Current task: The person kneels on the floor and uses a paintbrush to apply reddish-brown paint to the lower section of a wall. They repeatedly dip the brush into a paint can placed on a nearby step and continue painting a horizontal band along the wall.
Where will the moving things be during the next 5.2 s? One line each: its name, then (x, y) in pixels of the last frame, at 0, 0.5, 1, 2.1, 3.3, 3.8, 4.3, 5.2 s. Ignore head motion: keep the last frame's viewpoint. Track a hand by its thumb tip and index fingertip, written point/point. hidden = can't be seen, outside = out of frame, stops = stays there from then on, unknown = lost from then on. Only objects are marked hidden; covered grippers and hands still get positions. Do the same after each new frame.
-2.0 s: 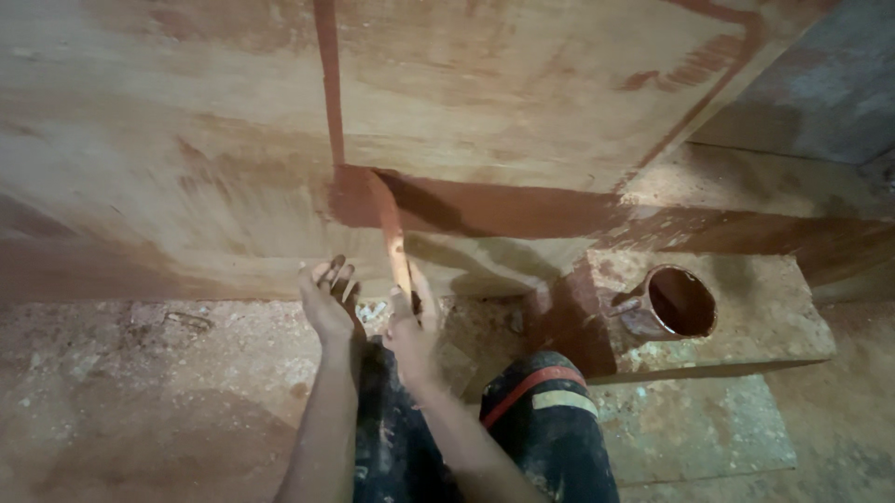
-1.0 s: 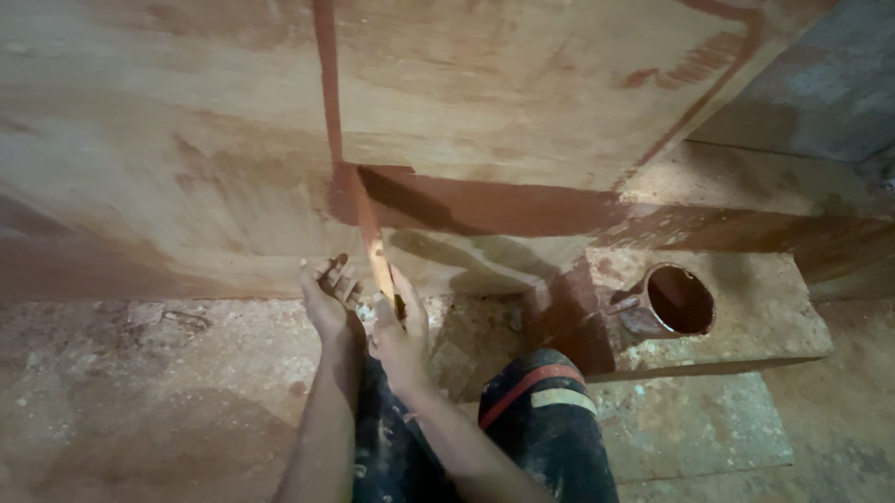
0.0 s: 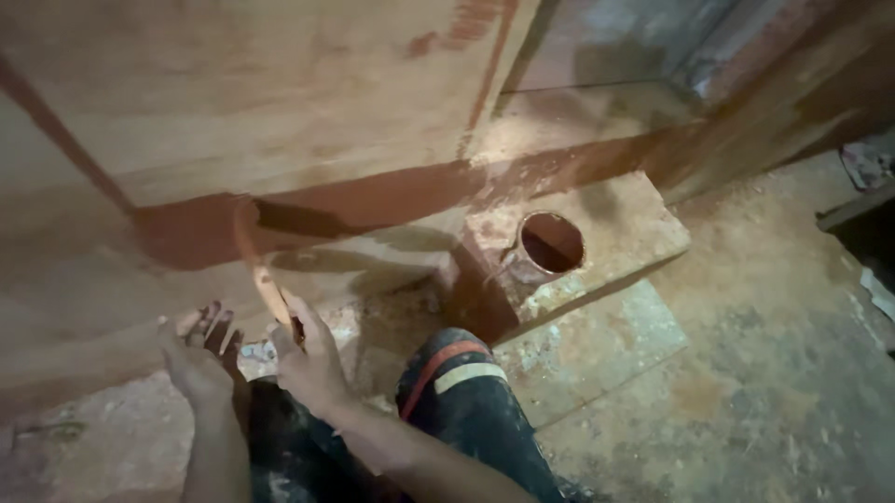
wooden-handled paintbrush: (260, 272) (399, 243) (484, 240) (499, 236) (481, 223) (479, 225) (475, 222) (479, 228)
left hand: (161, 326)/(196, 315) (284, 279)/(294, 271) (417, 279)/(417, 277) (401, 287)/(414, 272) (398, 276)/(405, 269) (391, 276)/(397, 270) stops
right hand: (274, 328)/(275, 299) (409, 297)/(409, 269) (477, 284)/(485, 263) (488, 272)/(499, 253) (467, 266)/(476, 245) (463, 265)/(474, 243) (459, 262)/(467, 241) (461, 271)/(470, 249)

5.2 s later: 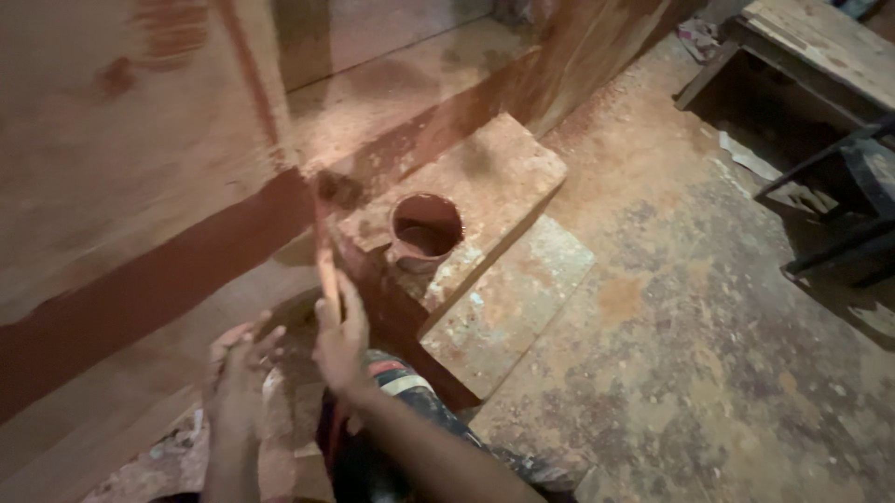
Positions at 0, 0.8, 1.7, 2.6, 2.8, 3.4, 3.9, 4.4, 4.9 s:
wooden-handled paintbrush: (323, 249) (318, 261) (287, 283) (272, 276) (212, 329) (207, 311) (268, 275) (268, 286) (61, 429)
left hand: (246, 340)/(250, 329) (219, 351)/(224, 340) (198, 388)/(193, 381) (200, 394)/(198, 382) (190, 399)/(191, 388) (190, 388)/(196, 381) (180, 397)/(187, 389) (114, 425)/(122, 419) (92, 443)/(91, 451)
right hand: (318, 304)/(325, 274) (320, 310)/(326, 278) (305, 330)/(308, 294) (291, 325)/(289, 291) (263, 362)/(252, 330) (251, 356)/(239, 322) (283, 322)/(283, 288) (270, 332)/(275, 297) (132, 446)/(119, 414)

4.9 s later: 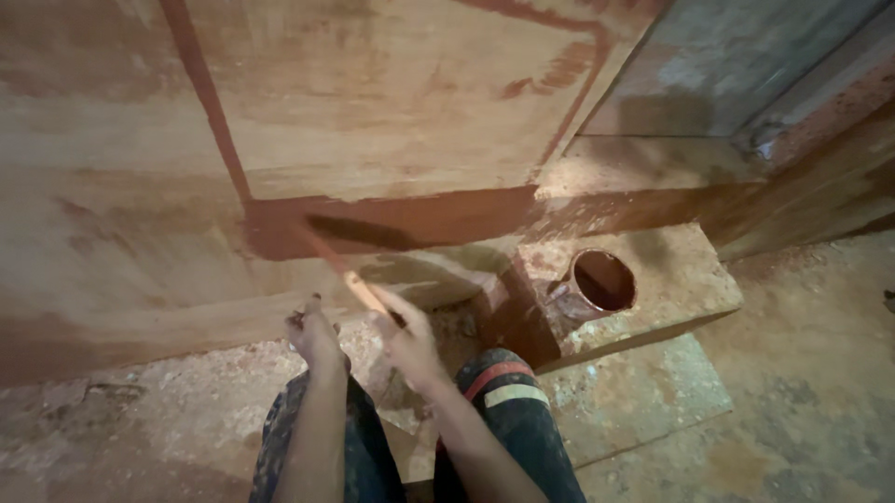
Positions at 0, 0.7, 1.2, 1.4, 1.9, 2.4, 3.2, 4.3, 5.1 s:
wooden-handled paintbrush: (348, 275) (308, 272) (331, 267) (341, 263) (315, 266) (320, 275) (488, 261) (461, 259) (303, 279)
left hand: (313, 300)/(305, 305) (285, 304)/(282, 312) (291, 308)/(294, 313) (282, 310)/(290, 313) (293, 310)/(303, 306) (313, 304)/(321, 301) (314, 306)/(320, 305) (339, 308)/(340, 307) (327, 398)/(342, 399)
right hand: (377, 309)/(374, 286) (342, 313)/(342, 286) (354, 306)/(357, 282) (360, 308)/(365, 284) (356, 313)/(359, 290) (368, 303)/(364, 277) (452, 295)/(468, 276) (432, 303)/(447, 282) (333, 328)/(328, 304)

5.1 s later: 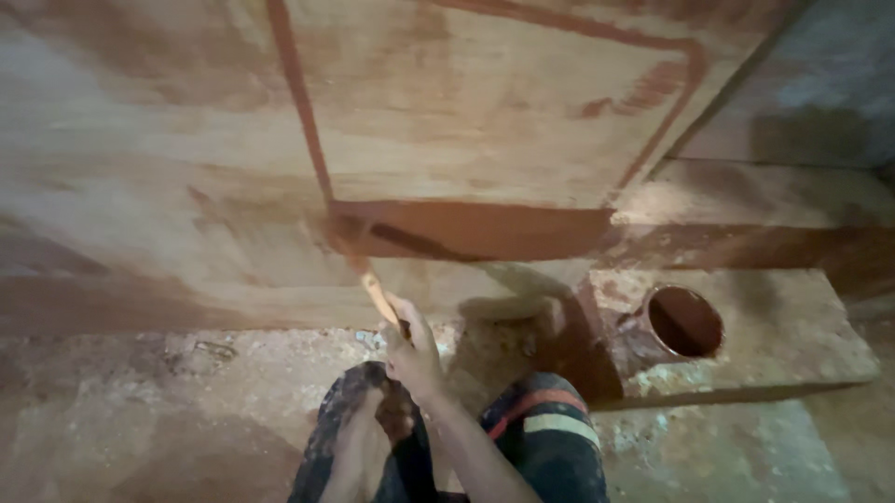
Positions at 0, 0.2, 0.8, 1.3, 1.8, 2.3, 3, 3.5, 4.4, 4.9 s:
wooden-handled paintbrush: (366, 275) (413, 273) (352, 274) (435, 261) (462, 271) (354, 263) (436, 271) (457, 265) (570, 269) (375, 287)
left hand: (376, 389)/(390, 393) (376, 392)/(388, 401) (352, 317)/(369, 313) (350, 321)/(372, 319) (360, 322)/(383, 322) (367, 320)/(391, 314) (360, 320)/(372, 318) (351, 319)/(375, 319) (363, 322)/(394, 323) (359, 319)/(386, 325)
right hand: (387, 325)/(386, 301) (411, 320)/(421, 299) (379, 319)/(378, 291) (423, 307)/(433, 286) (446, 315)/(464, 296) (372, 309)/(375, 279) (425, 316)/(436, 292) (444, 315)/(455, 294) (537, 297)/(556, 283) (418, 320)/(417, 298)

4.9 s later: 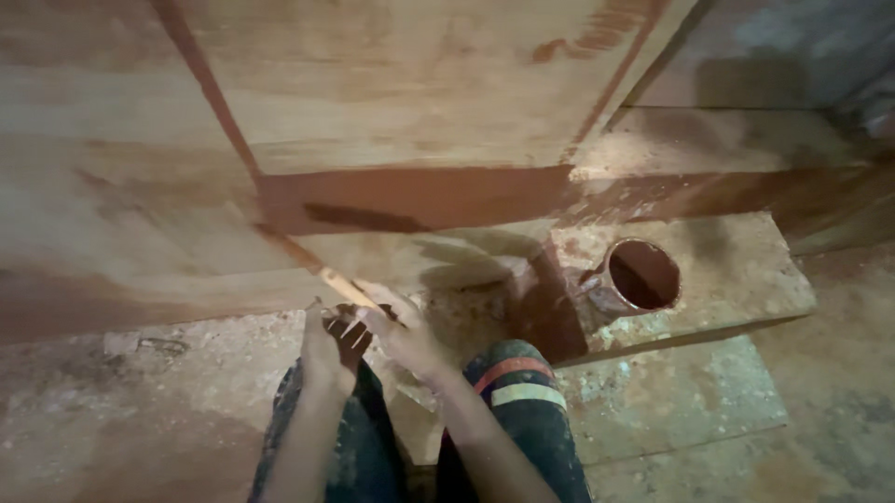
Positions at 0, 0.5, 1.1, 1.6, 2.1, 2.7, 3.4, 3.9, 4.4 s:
wooden-handled paintbrush: (322, 271) (568, 237) (320, 284) (552, 255) (327, 271) (294, 267) (294, 249) (314, 285) (307, 262)
left hand: (311, 306)/(341, 308) (308, 306)/(341, 310) (310, 310)/(343, 308) (312, 311)/(345, 309) (305, 314)/(337, 312) (276, 311)/(308, 301) (228, 315)/(260, 303) (255, 312)/(276, 308) (276, 305)/(308, 305)
right hand: (373, 303)/(371, 279) (550, 271)/(570, 251) (369, 313)/(364, 290) (524, 275)/(536, 261) (351, 327)/(348, 300) (321, 323)/(321, 310) (303, 290)/(301, 297) (315, 307)/(314, 318) (314, 308)/(307, 305)

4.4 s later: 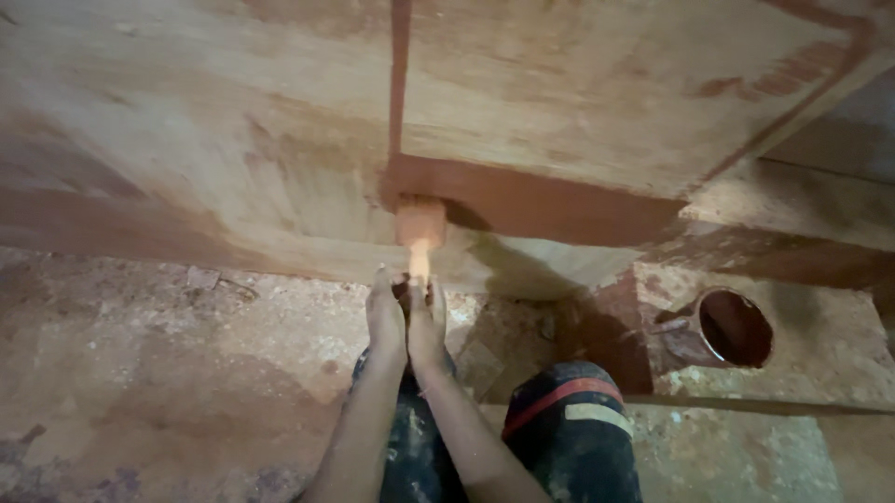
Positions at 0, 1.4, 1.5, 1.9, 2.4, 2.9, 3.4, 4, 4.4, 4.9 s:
wooden-handled paintbrush: (420, 240) (451, 242) (456, 241) (454, 251) (450, 279) (473, 243) (460, 271) (487, 256) (516, 226) (489, 282)
left hand: (379, 273)/(404, 280) (427, 274)/(437, 281) (425, 273)/(437, 281) (448, 282)/(455, 286) (471, 300)/(446, 308) (463, 291)/(460, 267) (482, 307)/(449, 291) (493, 318)/(473, 276) (461, 290)/(469, 264) (456, 293)/(449, 288)
right hand: (417, 283)/(409, 279) (442, 287)/(435, 284) (449, 287)/(438, 281) (451, 288)/(436, 289) (453, 297)/(430, 296) (452, 299)/(441, 291) (459, 300)/(438, 298) (483, 289)/(468, 286) (508, 278)/(486, 278) (486, 303)/(475, 308)

